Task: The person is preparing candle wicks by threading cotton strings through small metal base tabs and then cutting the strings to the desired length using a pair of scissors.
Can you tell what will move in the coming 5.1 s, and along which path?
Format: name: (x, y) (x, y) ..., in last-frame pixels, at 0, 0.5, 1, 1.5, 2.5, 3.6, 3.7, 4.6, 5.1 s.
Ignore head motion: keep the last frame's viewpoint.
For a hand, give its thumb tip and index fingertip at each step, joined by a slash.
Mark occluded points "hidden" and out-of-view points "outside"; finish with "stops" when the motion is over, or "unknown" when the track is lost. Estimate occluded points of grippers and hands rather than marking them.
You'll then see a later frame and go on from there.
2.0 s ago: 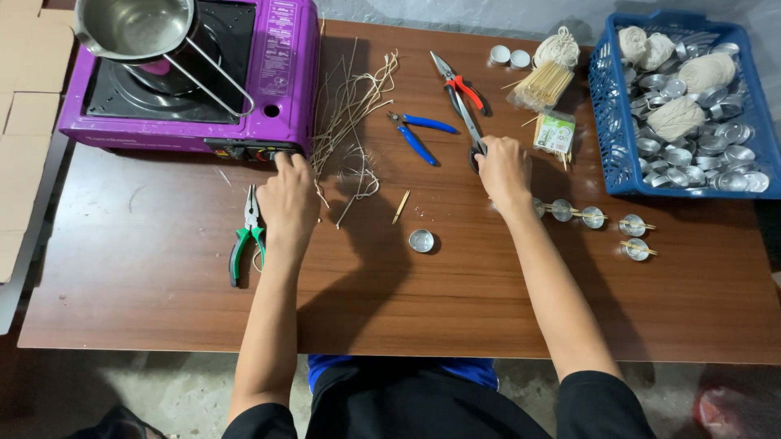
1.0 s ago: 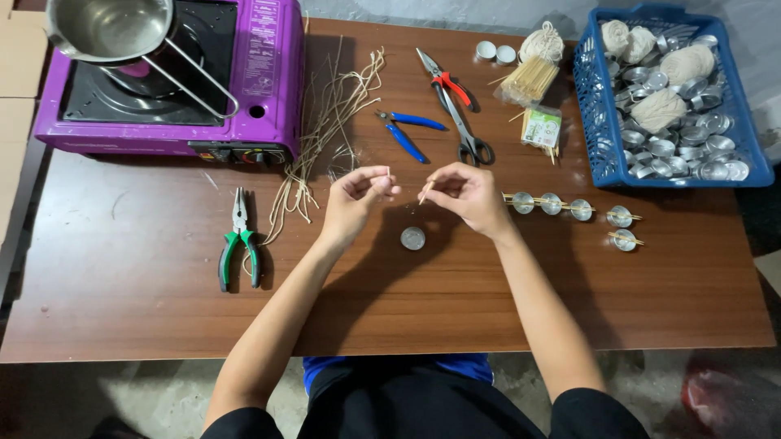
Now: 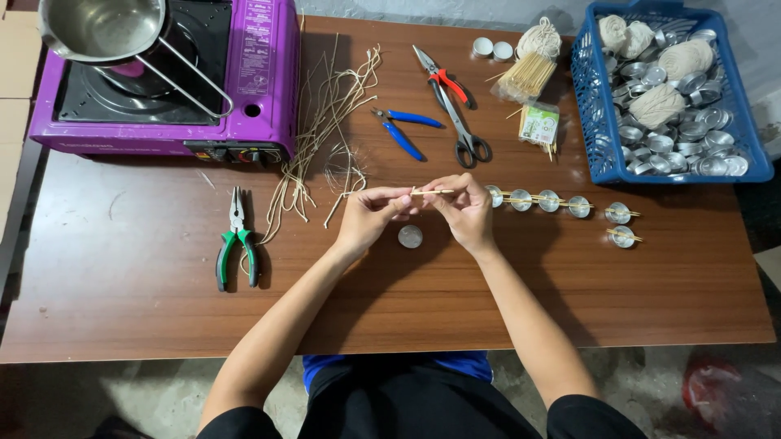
wooden stick wick holder: (433, 191) (431, 193) (430, 203) (426, 213) (420, 206) (414, 210) (413, 210) (410, 210) (406, 211)
short cotton wick: (412, 193) (409, 197) (409, 199) (409, 206) (409, 206) (411, 213) stops
left hand: (412, 197)/(412, 187) (406, 198)/(412, 186) (404, 209)/(410, 191) (405, 213)/(408, 199) (409, 210)/(410, 197) (411, 216)/(409, 205) stops
right hand: (426, 193)/(438, 190) (423, 195)/(436, 192) (418, 205)/(435, 207) (411, 216)/(429, 219) (415, 206)/(417, 203) (415, 211)/(415, 210) (415, 213)/(415, 213) (413, 210)/(412, 208) (414, 210)/(408, 212)

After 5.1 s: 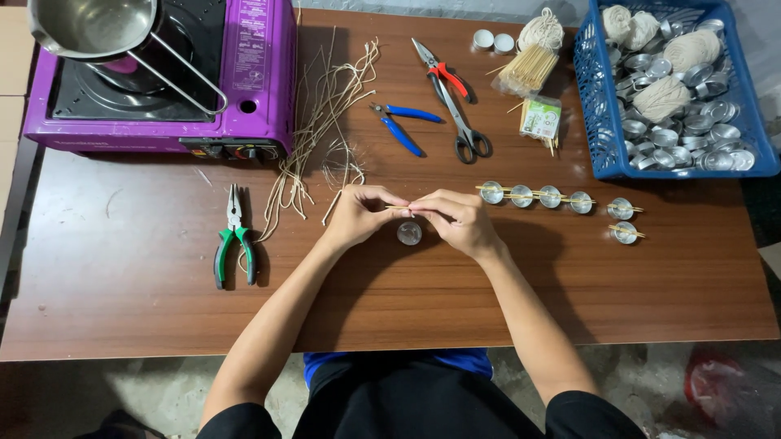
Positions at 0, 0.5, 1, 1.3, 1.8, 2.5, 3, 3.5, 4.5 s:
wooden stick wick holder: (405, 207) (410, 200) (412, 201) (411, 201) (408, 196) (410, 194) (417, 196) (413, 228) (410, 232)
short cotton wick: (411, 211) (416, 201) (417, 201) (416, 199) (409, 197) (411, 195) (417, 195) (414, 229) (410, 232)
left hand: (410, 215)/(407, 202) (407, 203)/(406, 189) (406, 196)/(407, 190) (405, 193)/(407, 188) (404, 191)/(405, 187) (408, 191)/(408, 186) (406, 199)/(410, 191) (398, 235)/(398, 226) (392, 239)/(394, 231)
right hand: (413, 206)/(408, 209) (418, 203)/(413, 200) (417, 202)/(413, 200) (417, 201)/(412, 199) (410, 198)/(408, 195) (412, 198)/(412, 190) (431, 200)/(428, 195) (430, 227)/(427, 226) (425, 233)/(421, 232)

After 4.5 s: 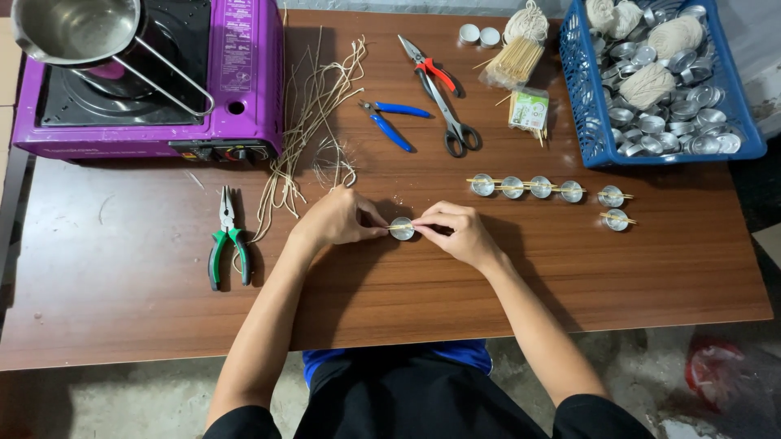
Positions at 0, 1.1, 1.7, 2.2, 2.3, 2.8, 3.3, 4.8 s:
wooden stick wick holder: (402, 227) (400, 228) (399, 228) (400, 229) (400, 229) (426, 228) (563, 219) (575, 217)
short cotton wick: (402, 227) (401, 228) (399, 228) (400, 229) (400, 229) (426, 228) (562, 219) (574, 217)
aluminum tealight cup: (402, 228) (402, 228) (402, 228) (402, 228) (400, 230) (426, 229) (562, 220) (574, 217)
left hand: (384, 235)/(385, 226) (382, 239)/(383, 227) (380, 235)/(383, 226) (379, 243)/(379, 224) (379, 246)/(378, 223) (383, 245)/(379, 222) (399, 233)/(396, 225) (411, 230)/(406, 223)
right hand: (416, 227)/(412, 226) (416, 229)/(413, 225) (416, 229)/(412, 226) (403, 247)/(404, 212) (399, 247)/(401, 213) (423, 243)/(425, 217) (555, 234)/(563, 209) (643, 122)/(642, 116)

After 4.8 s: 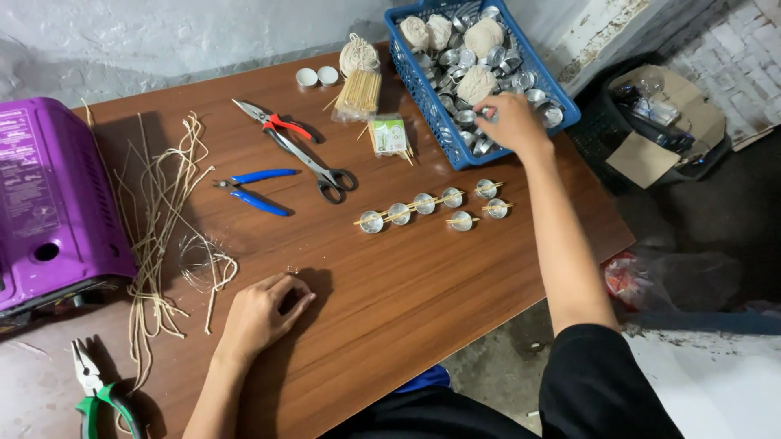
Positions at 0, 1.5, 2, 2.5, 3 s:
aluminum tealight cup: (487, 113) (299, 295) stops
left hand: (311, 300)/(303, 294) (258, 322)/(243, 308) (213, 311)/(198, 307) (213, 298)/(201, 279) (201, 278)/(201, 268)
right hand: (482, 121)/(480, 116) (307, 308)/(288, 273) (310, 310)/(289, 273) (311, 289)/(299, 267) (265, 225)/(258, 180)

